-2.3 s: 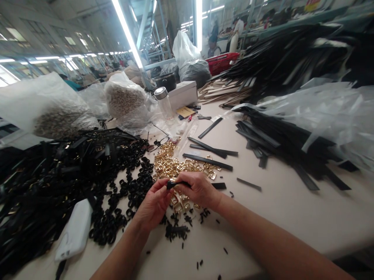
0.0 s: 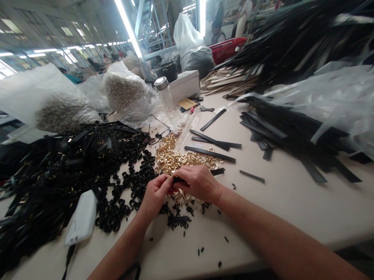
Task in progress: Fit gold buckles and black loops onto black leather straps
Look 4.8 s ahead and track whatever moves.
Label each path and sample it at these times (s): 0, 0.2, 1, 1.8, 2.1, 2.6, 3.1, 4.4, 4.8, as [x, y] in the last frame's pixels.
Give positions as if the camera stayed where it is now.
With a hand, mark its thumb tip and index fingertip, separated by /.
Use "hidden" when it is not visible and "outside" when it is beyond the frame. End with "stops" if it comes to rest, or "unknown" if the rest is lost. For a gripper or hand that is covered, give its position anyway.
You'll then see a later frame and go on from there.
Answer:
black leather strap: [198, 176] [197, 175] [202, 169] [205, 167] [205, 168] [204, 168] [201, 173] stops
black loop: [175, 180] [175, 179] [180, 167] [182, 164] [182, 165] [182, 166] [178, 173] stops
left hand: [174, 178]/[175, 186] [173, 178]/[175, 185] [176, 194]/[177, 197] [170, 181]/[171, 175] [168, 179]/[169, 180] [164, 182]/[166, 181] [158, 177]/[161, 175] [165, 178]/[163, 174] [167, 180]/[163, 177]
right hand: [173, 185]/[175, 180] [173, 183]/[176, 180] [183, 168]/[185, 169] [185, 166]/[186, 166] [185, 167]/[186, 167] [184, 168]/[186, 168] [181, 175]/[184, 175] [178, 176]/[181, 175] [178, 176]/[181, 174]

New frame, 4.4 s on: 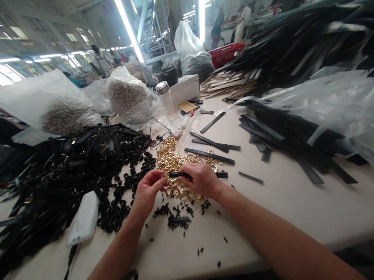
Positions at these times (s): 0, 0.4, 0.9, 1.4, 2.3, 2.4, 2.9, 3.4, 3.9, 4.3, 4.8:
black leather strap: [198, 175] [198, 175] [198, 176] [196, 177] [195, 178] [196, 179] [193, 178] [184, 182] [184, 185] stops
gold buckle: [166, 175] [165, 176] [169, 177] [168, 178] [170, 179] [172, 180] [170, 178] [173, 178] [175, 182] stops
left hand: [166, 178]/[164, 175] [167, 181]/[163, 178] [170, 182]/[167, 178] [169, 181]/[166, 177] [169, 180]/[171, 176] [172, 182]/[174, 176] [167, 180]/[167, 174] [171, 181]/[169, 178] [173, 181]/[168, 180] [173, 181]/[168, 181] [174, 182]/[170, 182]
right hand: [179, 177]/[181, 176] [179, 177]/[181, 175] [178, 179]/[181, 178] [177, 181]/[179, 179] [174, 185]/[176, 182] [174, 184]/[177, 183] [175, 184]/[175, 178] [177, 183]/[178, 185] [176, 187]/[179, 189] [178, 187]/[182, 190] [174, 188]/[182, 190]

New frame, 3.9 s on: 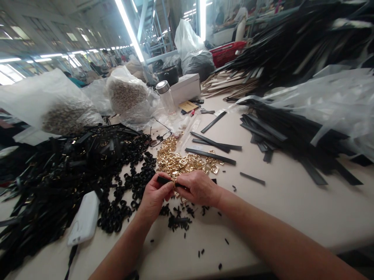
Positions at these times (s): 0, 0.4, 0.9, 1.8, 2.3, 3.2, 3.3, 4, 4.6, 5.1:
left hand: [174, 182]/[168, 180] [173, 182]/[169, 181] [174, 182]/[170, 183] [172, 180]/[170, 179] [172, 180]/[169, 179] [173, 186]/[169, 185] [174, 187]/[169, 186] [171, 183]/[169, 185] [171, 189]/[167, 191] [174, 189]/[167, 191]
right hand: [176, 188]/[180, 190] [179, 188]/[182, 191] [174, 189]/[183, 191] [177, 182]/[180, 185] [175, 186]/[178, 189] [179, 182]/[178, 185] [179, 182]/[180, 186] [174, 187]/[179, 193] [175, 192]/[175, 200] [176, 195]/[174, 201]

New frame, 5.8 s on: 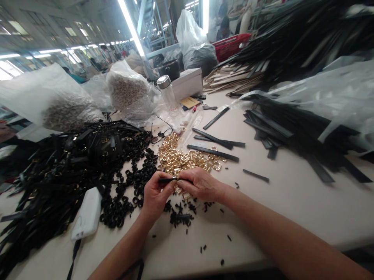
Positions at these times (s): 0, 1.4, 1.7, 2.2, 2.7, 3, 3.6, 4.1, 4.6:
black leather strap: [183, 180] [181, 179] [182, 185] [174, 170] [177, 162] [178, 150] [176, 153] [171, 149] [173, 146]
gold buckle: [176, 178] [176, 179] [180, 186] [174, 176] [176, 178] [175, 174] [174, 175] [175, 175] hidden
left hand: [175, 181]/[171, 181] [174, 179]/[172, 180] [178, 188]/[179, 187] [172, 178]/[172, 180] [174, 178]/[174, 180] [178, 179]/[176, 181] [177, 178]/[178, 187] [173, 176]/[175, 180] [188, 192]/[191, 193]
right hand: [178, 184]/[183, 190] [179, 181]/[184, 186] [181, 176]/[189, 180] [180, 179]/[187, 183] [174, 178]/[170, 180] [176, 173]/[172, 178] [175, 175]/[177, 184] [179, 170]/[180, 179] [182, 167]/[186, 175]

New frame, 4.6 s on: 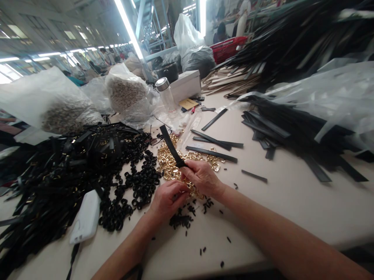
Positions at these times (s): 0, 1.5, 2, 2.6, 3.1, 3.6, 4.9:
black leather strap: [172, 148] [169, 154] [162, 164] [158, 168] [159, 173] [153, 184] [153, 186]
black loop: [180, 163] [178, 167] [174, 174] [173, 177] [173, 180] hidden hidden
left hand: [187, 193]/[190, 194] [179, 185]/[180, 183] [173, 182]/[171, 174] [172, 181]/[171, 176] [175, 188]/[176, 177] [182, 194]/[181, 185] [176, 193]/[173, 184]
right hand: [181, 168]/[184, 177] [180, 173]/[187, 180] [177, 180]/[184, 186] [176, 182]/[181, 187] [177, 185]/[172, 192] [177, 188]/[164, 182] [177, 189]/[185, 200]

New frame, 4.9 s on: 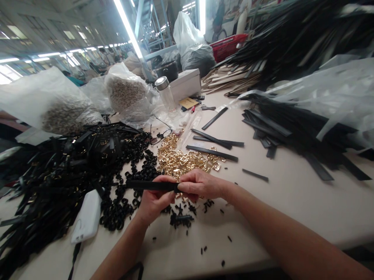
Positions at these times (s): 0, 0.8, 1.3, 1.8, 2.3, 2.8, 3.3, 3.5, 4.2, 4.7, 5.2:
black leather strap: [153, 185] [152, 188] [154, 187] [156, 189] [158, 195] [159, 196] [158, 195] [159, 195] [160, 177] [161, 175] [165, 175]
left hand: [176, 192]/[174, 183] [179, 193]/[176, 187] [179, 191]/[177, 183] [181, 191]/[179, 184] [185, 194]/[183, 187] [184, 194]/[184, 186] [185, 193]/[184, 186] [185, 194]/[184, 186] [171, 181]/[170, 173] [150, 173]/[152, 170] [152, 173]/[150, 174]
right hand: [177, 188]/[186, 199] [177, 190]/[179, 201] [179, 189]/[176, 197] [181, 188]/[175, 194] [182, 189]/[183, 189] [182, 188]/[181, 188] [182, 188]/[182, 189] [183, 188]/[182, 189] [178, 183]/[183, 185] [179, 183]/[188, 185] [178, 186]/[187, 187]

